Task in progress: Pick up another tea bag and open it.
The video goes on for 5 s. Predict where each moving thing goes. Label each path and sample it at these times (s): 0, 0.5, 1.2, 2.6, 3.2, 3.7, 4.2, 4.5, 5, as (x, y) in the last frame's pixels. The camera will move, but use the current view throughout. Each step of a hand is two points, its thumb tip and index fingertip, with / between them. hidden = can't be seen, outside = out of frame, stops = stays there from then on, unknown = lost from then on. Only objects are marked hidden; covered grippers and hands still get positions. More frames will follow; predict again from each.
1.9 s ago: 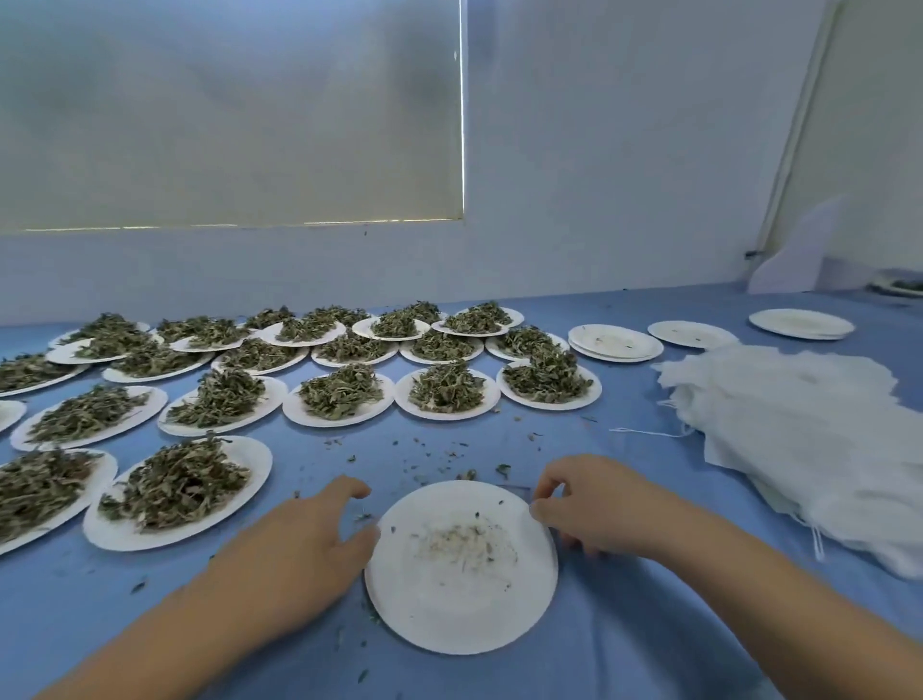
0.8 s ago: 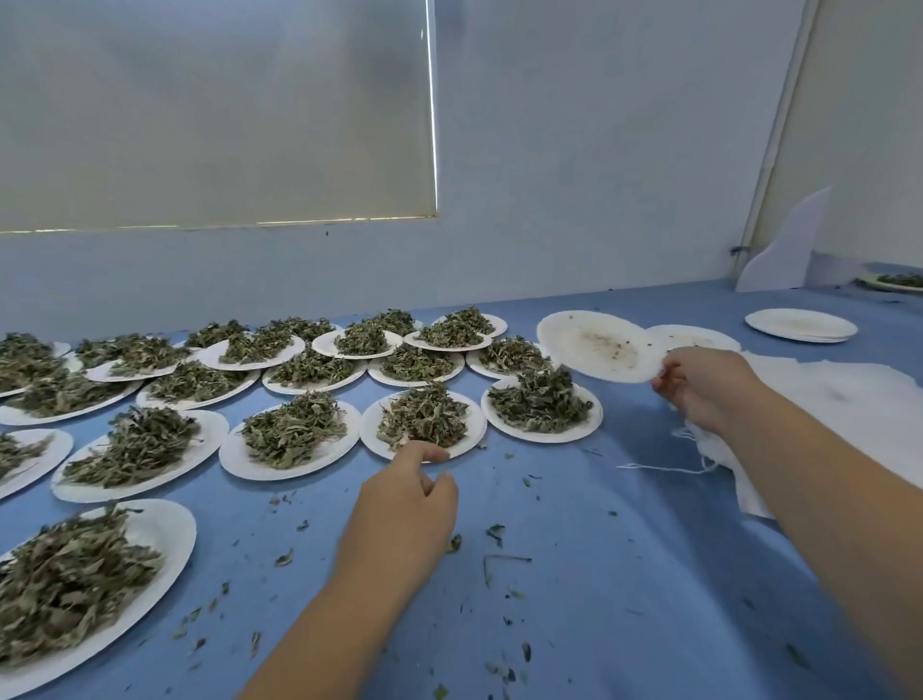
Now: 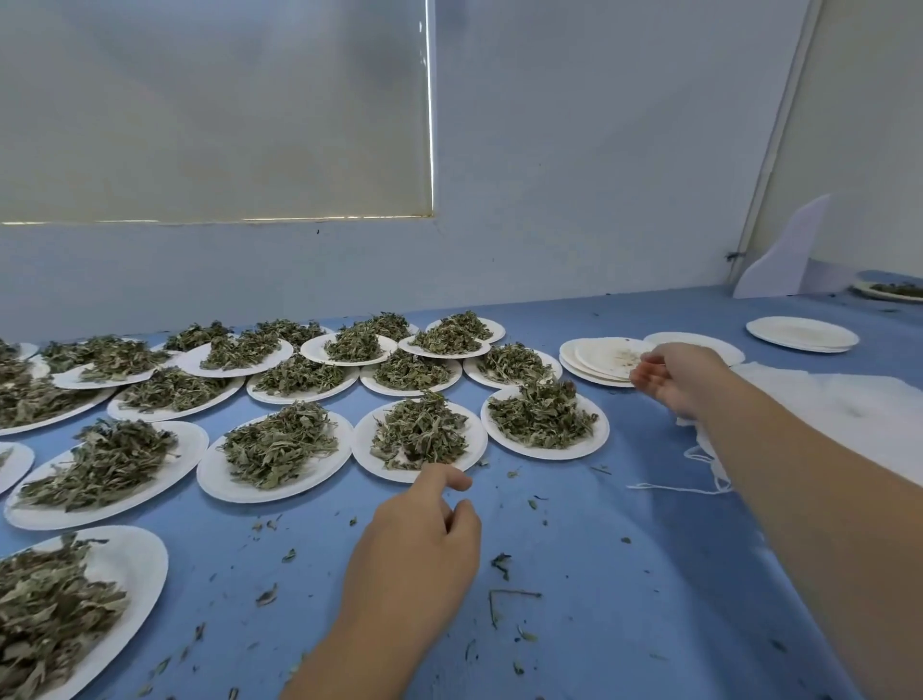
white drawstring tea bag: hidden hidden (868, 443) (224, 669) outside outside outside (136, 672) (130, 614)
paper plate of dried herbs: (36, 623) (36, 623) (36, 623) (36, 623) (34, 630) (45, 609) (319, 549) (434, 650) outside
left hand: (464, 493)/(478, 479) (463, 512)/(482, 511) (453, 521)/(475, 520) (108, 691)/outside outside outside outside outside/(78, 612) (29, 576)/(67, 600)
right hand: (649, 363)/(642, 362) (750, 371)/(748, 373) (851, 405)/(881, 433) (263, 535)/(250, 514) (167, 555)/(170, 576) (170, 545)/(168, 544) (404, 502)/(414, 505) (508, 562)/(529, 563) (457, 602)/(477, 613)

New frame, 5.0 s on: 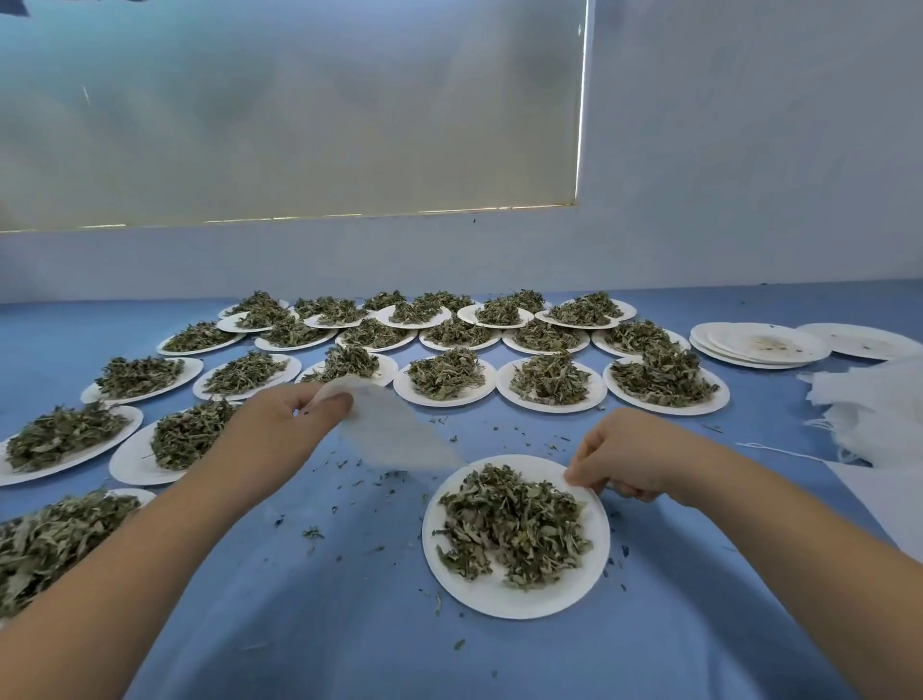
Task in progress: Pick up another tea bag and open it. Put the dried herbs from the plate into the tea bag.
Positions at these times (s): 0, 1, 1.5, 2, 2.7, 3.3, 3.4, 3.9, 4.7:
white drawstring tea bag: (387, 426) (495, 407) (502, 420) (508, 422) (507, 420) (465, 412) (464, 417) (470, 433) (478, 428)
pinch of dried herbs: hidden hidden hidden hidden hidden hidden hidden (533, 490) (518, 456)
left hand: (349, 392)/(360, 411) (481, 385)/(469, 409) (503, 403)/(492, 414) (507, 421)/(490, 432) (485, 403)/(481, 407) (450, 399)/(451, 408) (447, 401)/(448, 409) (458, 411)/(448, 423) (465, 412)/(473, 418)
right hand: (569, 479)/(583, 491) (534, 405)/(532, 401) (523, 416)/(531, 434) (507, 409)/(509, 388) (527, 435)/(513, 402) (491, 455)/(496, 431) (485, 481)/(485, 447) (495, 499)/(480, 490) (515, 458)/(507, 456)

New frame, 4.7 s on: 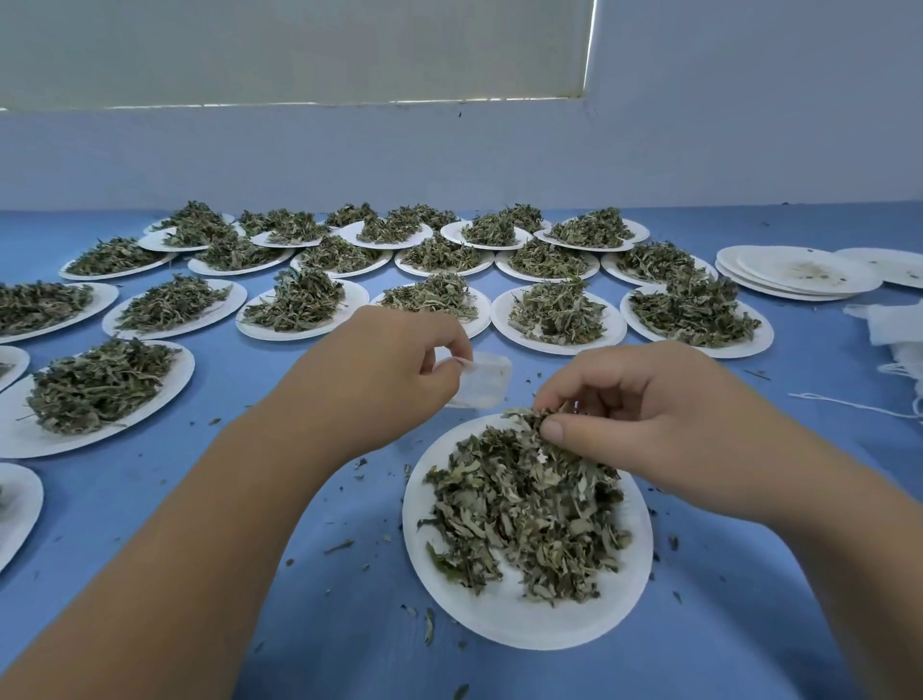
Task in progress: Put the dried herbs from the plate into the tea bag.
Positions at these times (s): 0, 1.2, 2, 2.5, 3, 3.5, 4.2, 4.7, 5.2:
white drawstring tea bag: (479, 380) (484, 383) (495, 390) (495, 397) (500, 388) (493, 384) (496, 402) (497, 392) (513, 378)
pinch of dried herbs: (545, 427) (509, 385) (508, 399) (510, 408) (518, 409) (511, 398) hidden hidden hidden
left hand: (460, 358)/(471, 366) (486, 371)/(501, 381) (485, 378)/(505, 395) (488, 378)/(506, 397) (491, 364)/(500, 384) (489, 359)/(498, 379) (488, 361)/(520, 381) (486, 349)/(515, 373) (482, 336)/(507, 363)
right hand: (541, 431)/(529, 428) (483, 390)/(500, 387) (500, 396)/(495, 393) (511, 385)/(504, 381) (481, 460)/(522, 377) (505, 406)/(518, 391) (501, 394)/(498, 393) (502, 385)/(485, 394) (541, 363)/(510, 370)

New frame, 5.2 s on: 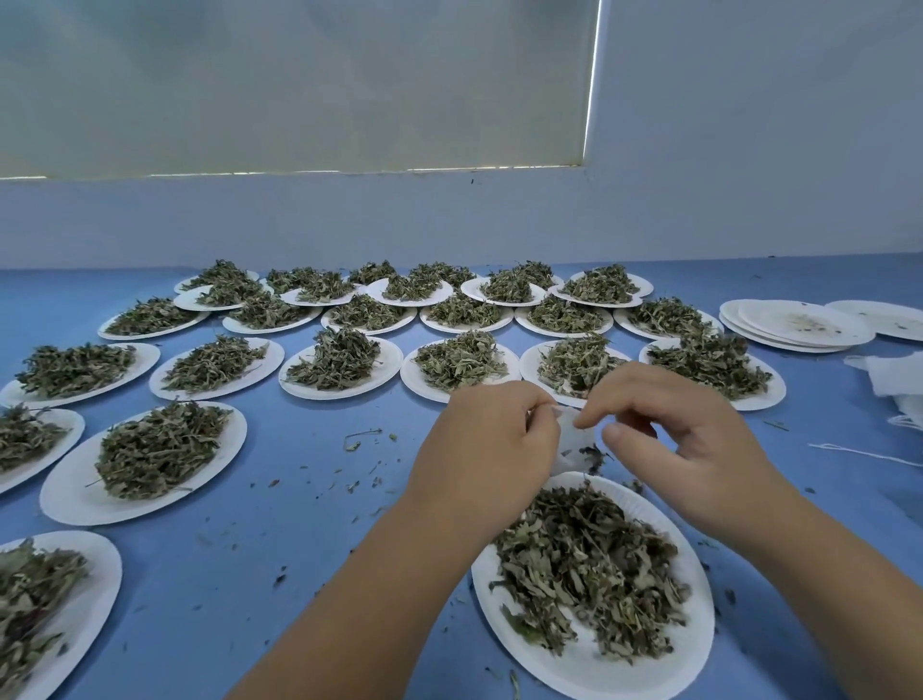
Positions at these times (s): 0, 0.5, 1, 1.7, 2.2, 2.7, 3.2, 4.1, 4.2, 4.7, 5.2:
white drawstring tea bag: (570, 440) (562, 427) (568, 444) (545, 403) (539, 418) (543, 427) (541, 431) (542, 435) (541, 435) (543, 434) (558, 441)
clump of dried herbs: hidden hidden hidden hidden (656, 543) (643, 536) (647, 544) (636, 535) (635, 534) (643, 509) (632, 471)
left hand: (541, 402)/(562, 425) (530, 389)/(553, 409) (546, 404)/(572, 422) (516, 377)/(543, 379) (512, 387)/(538, 386) (517, 399)/(539, 401) (517, 401)/(538, 407) (519, 404)/(540, 411) (519, 403)/(540, 410) (519, 402)/(540, 411) (538, 410)/(554, 417)
right hand: (601, 428)/(574, 435) (571, 467)/(590, 426) (572, 441)/(568, 440) (606, 393)/(593, 402) (661, 580)/(588, 494) (613, 564)/(571, 528) (632, 579)/(573, 526) (603, 557)/(583, 549) (602, 554)/(585, 550) (623, 529)/(607, 527) (607, 469)/(608, 466)

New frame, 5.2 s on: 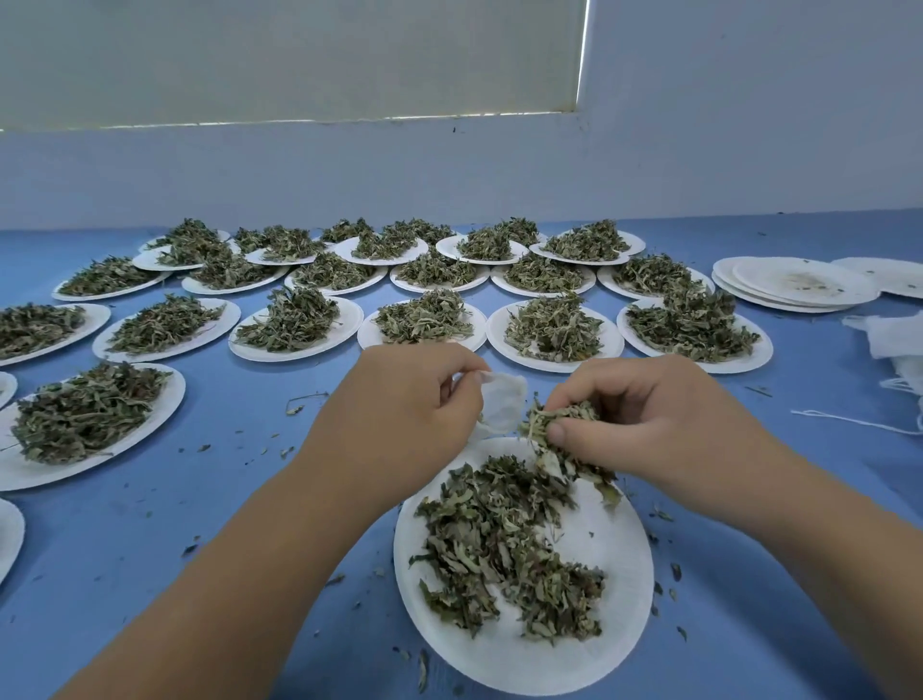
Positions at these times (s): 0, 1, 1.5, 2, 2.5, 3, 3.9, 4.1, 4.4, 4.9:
white drawstring tea bag: (498, 404) (498, 413) (497, 429) (479, 425) (475, 413) (485, 414) (490, 413) (493, 406) (497, 405) (497, 414)
clump of dried herbs: (568, 437) (514, 409) (513, 438) (496, 424) (498, 402) (499, 405) (507, 407) (504, 397) (504, 397) (503, 406)
left hand: (476, 370)/(496, 378) (490, 379)/(513, 386) (485, 384)/(521, 399) (477, 373)/(510, 386) (474, 364)/(498, 375) (475, 370)/(504, 379) (477, 366)/(512, 373) (473, 360)/(507, 370) (475, 358)/(510, 369) (479, 370)/(512, 387)
right hand: (541, 434)/(541, 431) (487, 431)/(504, 408) (503, 420)/(502, 419) (510, 410)/(486, 424) (466, 487)/(518, 401) (508, 425)/(518, 417) (483, 444)/(510, 394) (495, 428)/(519, 357) (510, 421)/(512, 375) (518, 417)/(508, 415)

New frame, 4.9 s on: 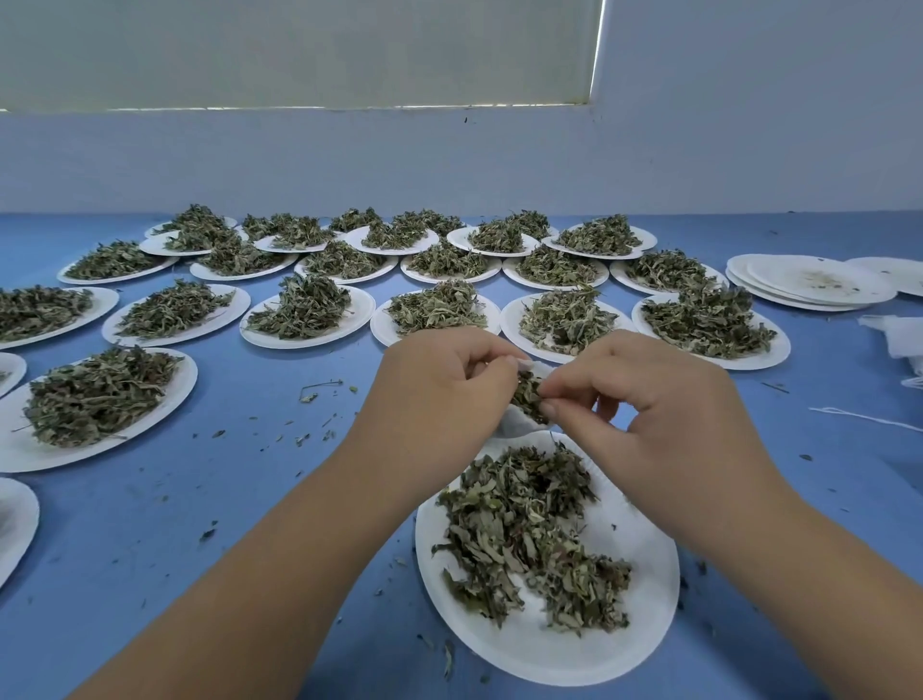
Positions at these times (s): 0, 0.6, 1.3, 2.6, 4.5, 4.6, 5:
white drawstring tea bag: (522, 404) (529, 413) (525, 392) (484, 367) (492, 388) stops
clump of dried herbs: hidden hidden (585, 593) (585, 593) hidden (585, 577) (581, 560)
left hand: (504, 359)/(538, 377) (525, 369)/(567, 383) (507, 345)/(548, 355) (462, 316)/(499, 329) (467, 336)/(499, 346) stops
right hand: (544, 407)/(536, 405) (544, 398)/(538, 409) (528, 371)/(529, 351) (490, 360)/(493, 324) unknown

